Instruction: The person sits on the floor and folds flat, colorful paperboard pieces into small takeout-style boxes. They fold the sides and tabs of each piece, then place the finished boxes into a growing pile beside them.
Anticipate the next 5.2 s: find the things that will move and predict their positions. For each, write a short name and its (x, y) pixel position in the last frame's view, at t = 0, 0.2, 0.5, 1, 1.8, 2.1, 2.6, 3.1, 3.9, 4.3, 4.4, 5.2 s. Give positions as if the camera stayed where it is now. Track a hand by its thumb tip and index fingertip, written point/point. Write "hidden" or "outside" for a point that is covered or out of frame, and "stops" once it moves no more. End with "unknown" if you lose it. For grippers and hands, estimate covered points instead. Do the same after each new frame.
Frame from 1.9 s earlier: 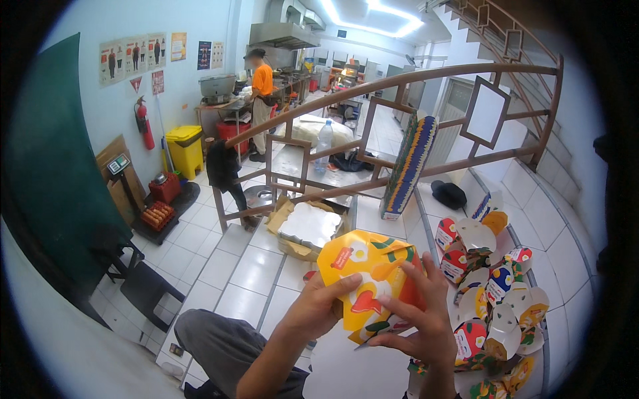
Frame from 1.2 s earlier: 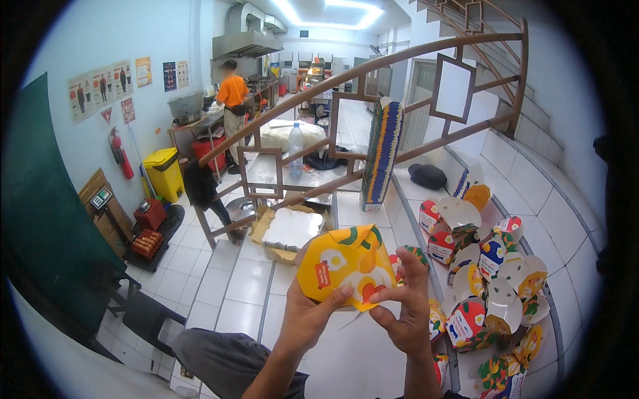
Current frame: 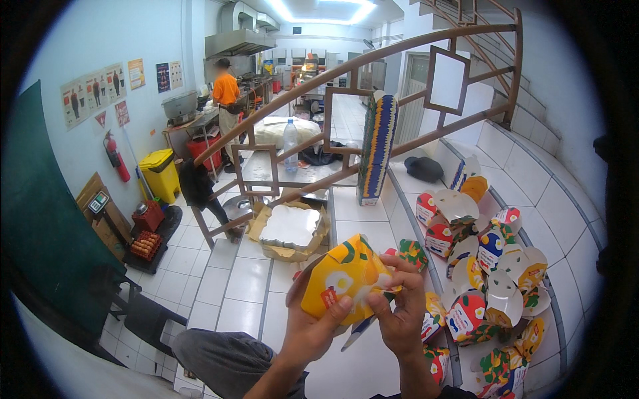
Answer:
colorful paperboard takeout box: (342, 282) (343, 278) (402, 301) (447, 272) (412, 297) (424, 300) (574, 288) (554, 306) stops
colorful paperboard takeout box: (354, 369) (354, 369) (354, 369) (354, 369) (354, 369) (354, 369) (354, 369) (355, 330) (358, 329) (373, 327) (380, 320) (365, 242)
left hand: (349, 296)/(329, 262) (346, 296)/(329, 260) (360, 309)/(355, 276) (337, 310)/(324, 254) (298, 305)/(342, 276) (291, 303)/(336, 267) (308, 305)/(302, 274) (317, 342)/(294, 325) (338, 356)/(301, 334) (339, 359)/(299, 329) (333, 354)/(294, 318) (358, 312)/(382, 294)
right hand: (367, 299)/(388, 279) (363, 304)/(387, 267) (367, 359)/(372, 293) (410, 332)/(472, 261) (369, 356)/(417, 284) (374, 353)/(423, 281) (516, 332)/(546, 316) (488, 331)/(508, 308) (395, 331)/(417, 303) (433, 306)/(442, 283) (443, 293)/(457, 269) (432, 262)/(425, 248)

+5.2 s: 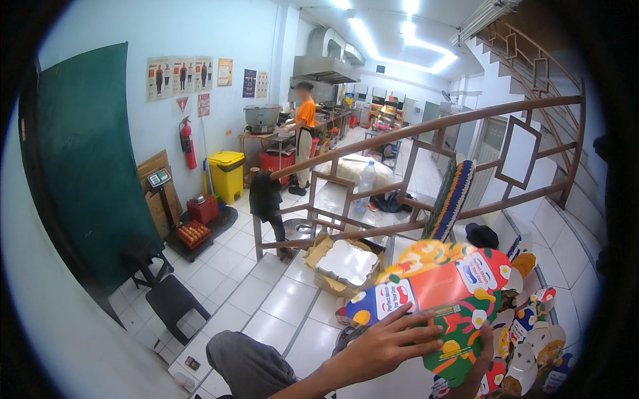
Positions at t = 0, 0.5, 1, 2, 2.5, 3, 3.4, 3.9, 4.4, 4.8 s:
colorful paperboard takeout box: (434, 294) (402, 305) (400, 303) (422, 318) (439, 299) (431, 303) (431, 311) (430, 311) (425, 323) (440, 333)
left hand: (415, 353)/(441, 340) (423, 351)/(437, 313) (423, 351)/(443, 321) (417, 342)/(425, 334) (431, 344)/(397, 295) (423, 334)/(382, 280) (427, 349)/(430, 334) (423, 341)/(428, 336) (421, 350)/(425, 345) (416, 369)/(426, 348)
right hand: (480, 323)/(476, 310) (434, 349)/(430, 330) (432, 347)/(425, 335) (431, 352)/(441, 337) (481, 326)/(490, 310) (441, 361)/(457, 336) (445, 351)/(461, 346) (448, 356)/(461, 354) (433, 364)/(459, 330) (431, 357)/(455, 316)

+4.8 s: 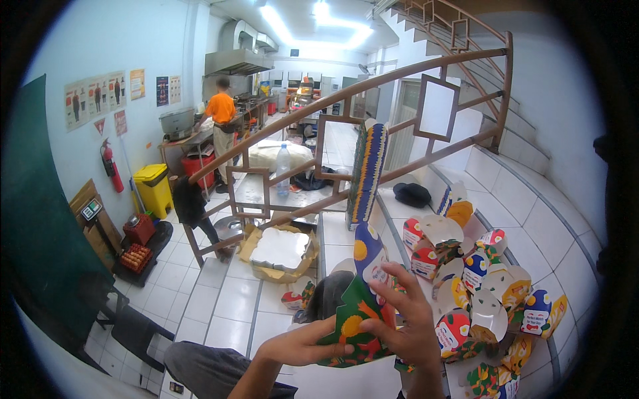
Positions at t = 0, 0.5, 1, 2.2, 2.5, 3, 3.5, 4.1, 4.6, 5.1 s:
colorful paperboard takeout box: (363, 304) (353, 316) (354, 312) (352, 317) (352, 317) (354, 315) (354, 322) (334, 295) (377, 255) (367, 276)
left hand: (351, 345)/(359, 320) (348, 350)/(358, 327) (336, 330)/(352, 314) (349, 344)/(361, 330) (347, 348)/(362, 333) (350, 352)/(366, 333) (349, 349)/(365, 325) (342, 341)/(364, 320) (358, 341)/(343, 318) (359, 331)/(355, 281)
right hand: (359, 331)/(372, 284) (352, 332)/(355, 296) (387, 306)/(387, 289) (378, 338)/(378, 331) (379, 341)/(380, 333) (375, 345)/(393, 320) (377, 343)/(385, 318) (364, 337)/(378, 297) (406, 296)/(419, 273) (413, 304)/(416, 274)

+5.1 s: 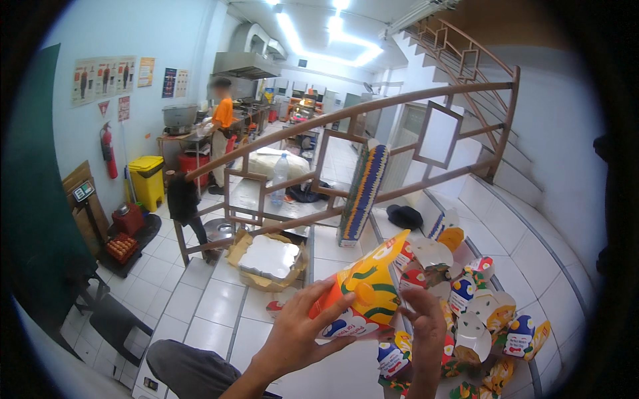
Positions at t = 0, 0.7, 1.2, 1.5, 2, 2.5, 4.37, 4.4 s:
colorful paperboard takeout box: (364, 291) (362, 303) (357, 299) (354, 299) (353, 296) (354, 301) (336, 334) (338, 330)
left hand: (353, 343)/(354, 295) (362, 348)/(373, 323) (362, 345)/(372, 330) (358, 342)/(366, 330) (357, 343)/(359, 331) (357, 348)/(350, 321) (343, 350)/(352, 331) (345, 343)/(352, 328)
right hand: (407, 320)/(410, 292) (366, 349)/(365, 332) (364, 348)/(363, 330) (358, 348)/(360, 327) (364, 341)/(378, 326) (367, 351)/(378, 333) (363, 343)/(379, 319) (364, 338)/(381, 314)

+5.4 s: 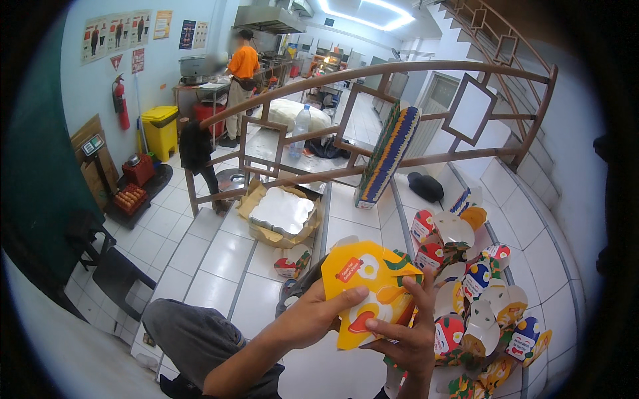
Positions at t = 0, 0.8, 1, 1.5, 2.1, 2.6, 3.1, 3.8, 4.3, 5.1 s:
colorful paperboard takeout box: (369, 292) (374, 285) (375, 282) (374, 287) (360, 291) (523, 277) (530, 289) stops
colorful paperboard box blank: (334, 369) (334, 369) (334, 369) (334, 369) (334, 369) (334, 369) (334, 369) (341, 348) (383, 326) (379, 280)
left hand: (363, 285)/(369, 281) (380, 307)/(377, 280) (382, 306)/(377, 280) (377, 303)/(374, 274) (365, 299)/(364, 277) (338, 293)/(331, 255) (292, 309)/(286, 287) (306, 366)/(285, 336) (304, 347)/(285, 306) (384, 333)/(407, 304)
right hand: (360, 348)/(367, 327) (391, 318)/(400, 318) (391, 321)/(403, 321) (387, 323)/(400, 326) (363, 324)/(400, 278) (508, 303)/(555, 288) (543, 283)/(567, 285) (368, 343)/(394, 318) (445, 301)/(456, 285) (394, 310)/(394, 293)

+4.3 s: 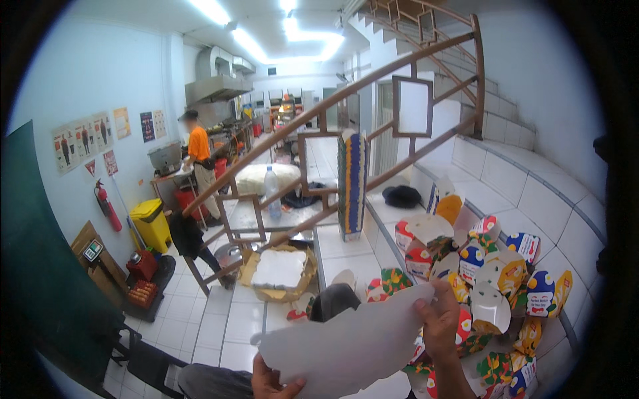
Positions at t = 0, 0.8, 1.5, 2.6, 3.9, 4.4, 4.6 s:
colorful paperboard box blank: (344, 344) (323, 309) (302, 317) (320, 307) (291, 292) (297, 289) (296, 289)
left hand: (305, 377)/(280, 348) (357, 350)/(361, 321) (350, 341)/(347, 310) (347, 334)/(356, 323) (320, 326)/(322, 310) (329, 330)/(331, 307) (327, 332)/(333, 309)
right hand: (418, 303)/(427, 285) (374, 327)/(371, 312) (355, 339)/(356, 315) (364, 332)/(372, 305) (370, 342)/(370, 319) (357, 335)/(370, 324) (358, 334)/(372, 323)

